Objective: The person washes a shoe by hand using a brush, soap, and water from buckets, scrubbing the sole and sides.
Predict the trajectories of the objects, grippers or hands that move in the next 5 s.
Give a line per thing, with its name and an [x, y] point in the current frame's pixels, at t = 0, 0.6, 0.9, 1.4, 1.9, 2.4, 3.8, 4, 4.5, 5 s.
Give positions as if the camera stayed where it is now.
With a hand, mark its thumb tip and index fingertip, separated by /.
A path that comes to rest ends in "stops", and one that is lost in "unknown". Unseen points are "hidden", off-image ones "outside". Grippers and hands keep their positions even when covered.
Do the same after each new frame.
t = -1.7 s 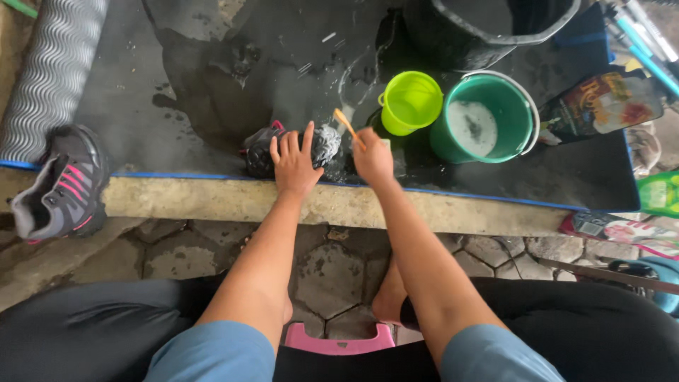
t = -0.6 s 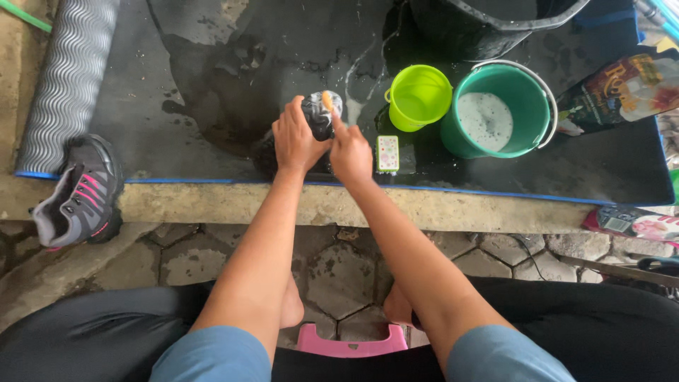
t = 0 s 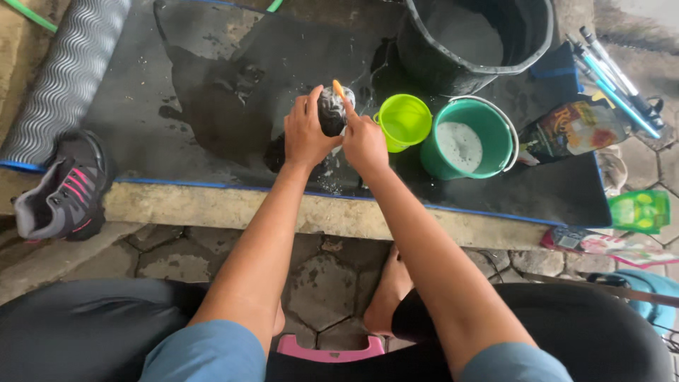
wet grey and pink shoe with black sole: [320, 122] [365, 126] [341, 121] [346, 128] [352, 139] [358, 144] [363, 144] [363, 142] [366, 146] [367, 146]
orange toothbrush: [346, 103] [414, 122] [425, 115] [439, 121] [446, 126] [440, 132] [443, 125] [461, 112] [445, 120] [467, 115]
left hand: [342, 142]/[323, 86] [375, 153]/[376, 90] [365, 153]/[383, 96] [362, 161]/[388, 112] [370, 172]/[396, 129] [372, 176]/[398, 131] [379, 178]/[401, 127] [380, 181]/[403, 129] [379, 179]/[402, 133] [379, 181]/[403, 136]
right hand: [345, 127]/[340, 98] [422, 148]/[404, 121] [439, 129]/[418, 116] [429, 138]/[425, 136] [423, 145]/[432, 138] [416, 153]/[423, 145] [422, 140]/[432, 132] [434, 126]/[444, 120] [424, 138]/[431, 129] [441, 131]/[448, 124]

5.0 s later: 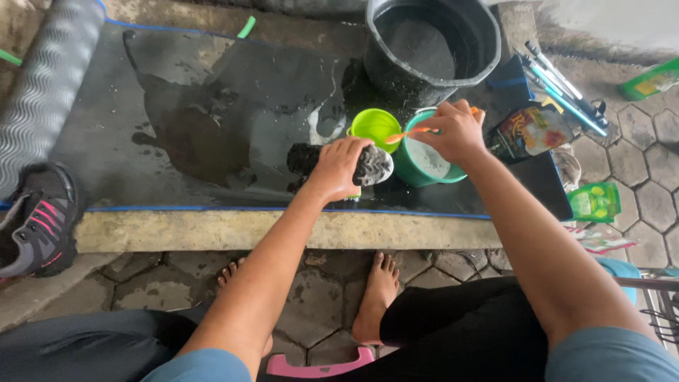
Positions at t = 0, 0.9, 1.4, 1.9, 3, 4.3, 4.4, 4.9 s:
orange toothbrush: [430, 127] [392, 132] [399, 132] [376, 149] [368, 151] [385, 146] [376, 152] [369, 156]
left hand: [354, 195]/[373, 150] [360, 183]/[351, 129] [360, 185]/[352, 132] [356, 187]/[347, 135] [361, 189]/[348, 140] [360, 186]/[346, 138] [360, 187]/[346, 138] [357, 185]/[340, 138]
right hand: [408, 144]/[413, 137] [390, 155]/[396, 154] [390, 144]/[400, 148] [379, 157]/[389, 163] [383, 168]/[384, 167] [385, 164]/[389, 160] [380, 166]/[386, 164] [381, 173]/[383, 162]

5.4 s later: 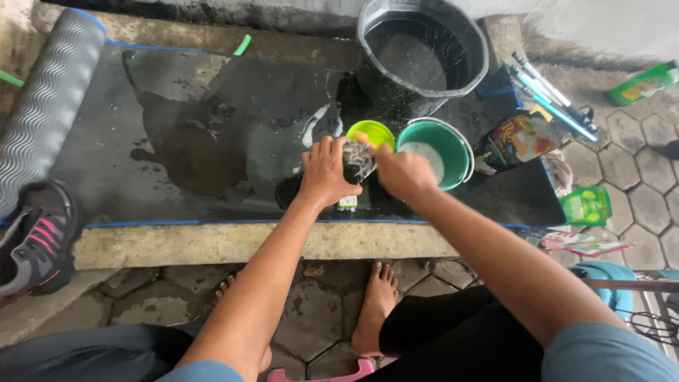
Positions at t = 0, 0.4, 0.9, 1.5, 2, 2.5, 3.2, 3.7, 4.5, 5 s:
orange toothbrush: [381, 152] [372, 156] [378, 157] [366, 158] [366, 160] [370, 156] [368, 155] [375, 151] [375, 139] [376, 148]
left hand: [360, 194]/[346, 149] [353, 192]/[336, 143] [354, 191]/[336, 145] [360, 196]/[341, 147] [360, 195]/[342, 150] [363, 181]/[331, 143] [370, 180]/[330, 138] [360, 183]/[335, 138] [356, 187]/[344, 136] [369, 182]/[342, 138]
right hand: [383, 166]/[388, 162] [374, 176]/[381, 170] [379, 176]/[383, 170] [375, 175]/[380, 172] [382, 180]/[383, 172] [375, 180]/[376, 169] [371, 176]/[377, 174] [384, 175]/[387, 172] [375, 160]/[381, 161] [374, 168]/[380, 167]

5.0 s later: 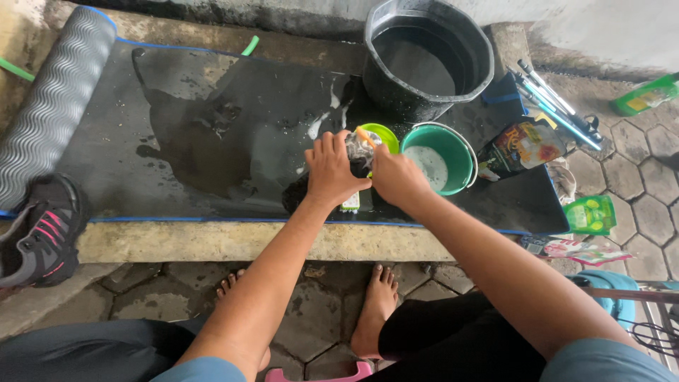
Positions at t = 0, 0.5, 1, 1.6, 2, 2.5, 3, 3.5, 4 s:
wet grey and pink shoe with black sole: [345, 162] [344, 157] [346, 149] [347, 151] [345, 158] [336, 146] stops
left hand: [371, 183]/[346, 139] [371, 186]/[349, 134] [368, 177]/[345, 130] [361, 177]/[341, 119] [365, 187]/[343, 124] [364, 172]/[334, 122] [364, 167]/[333, 120] [365, 170]/[335, 121] [366, 175]/[338, 123]
right hand: [377, 169]/[383, 169] [379, 162]/[383, 160] [377, 175]/[377, 155] [378, 168]/[379, 160] [384, 167]/[387, 159] [387, 168]/[390, 164] [396, 165]/[392, 158] [390, 174]/[389, 165] [391, 168]/[383, 160]

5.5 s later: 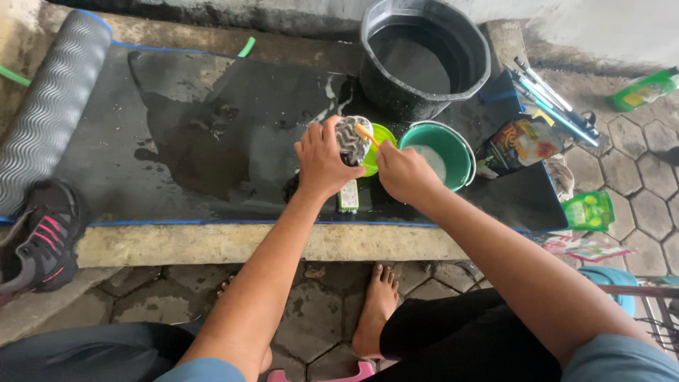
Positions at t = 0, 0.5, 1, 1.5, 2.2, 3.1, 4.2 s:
wet grey and pink shoe with black sole: [342, 150] [346, 152] [345, 150] [338, 144] [328, 135] [362, 141] [364, 135]
orange toothbrush: [380, 146] [382, 132] [380, 144] [386, 144] [380, 146] [398, 117] [405, 121]
left hand: [368, 174]/[339, 123] [377, 175]/[349, 129] [362, 176]/[342, 125] [360, 171]/[334, 122] [351, 160]/[319, 111] [379, 167]/[343, 94] [360, 171]/[345, 122]
right hand: [376, 162]/[388, 169] [380, 147]/[387, 157] [376, 157]/[387, 164] [386, 160]/[395, 162] [380, 162]/[392, 164] [377, 139]/[389, 144] [404, 138]/[411, 141]

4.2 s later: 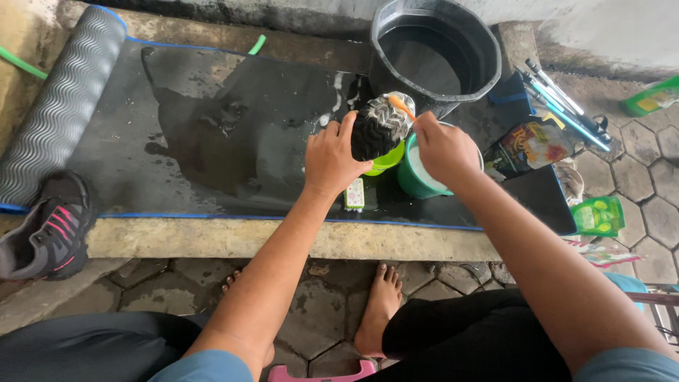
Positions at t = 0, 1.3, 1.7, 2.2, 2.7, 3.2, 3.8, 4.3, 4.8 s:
wet grey and pink shoe with black sole: [373, 133] [327, 126] [324, 141] [303, 170] [304, 169] [297, 157] [312, 151] [315, 164] [323, 153]
orange toothbrush: [416, 119] [401, 199] [387, 195] [376, 185] stops
small lime green bucket: [384, 155] [384, 155] [384, 155] [372, 133] [342, 115] [406, 105] [444, 55] [482, 14] [445, 14]
left hand: [368, 168]/[355, 119] [336, 160]/[311, 117] [324, 175]/[313, 129] [290, 184]/[303, 153] [294, 188]/[302, 152] [292, 185]/[294, 142] [311, 163]/[281, 123] [295, 147]/[307, 152] [329, 146]/[297, 132]
right hand: [414, 137]/[421, 140] [406, 209]/[404, 206] [378, 192]/[384, 191] [379, 157]/[388, 136] [357, 140]/[351, 104] [406, 123]/[426, 100] [427, 96]/[434, 82] [449, 67]/[459, 31] [438, 58]/[442, 52]

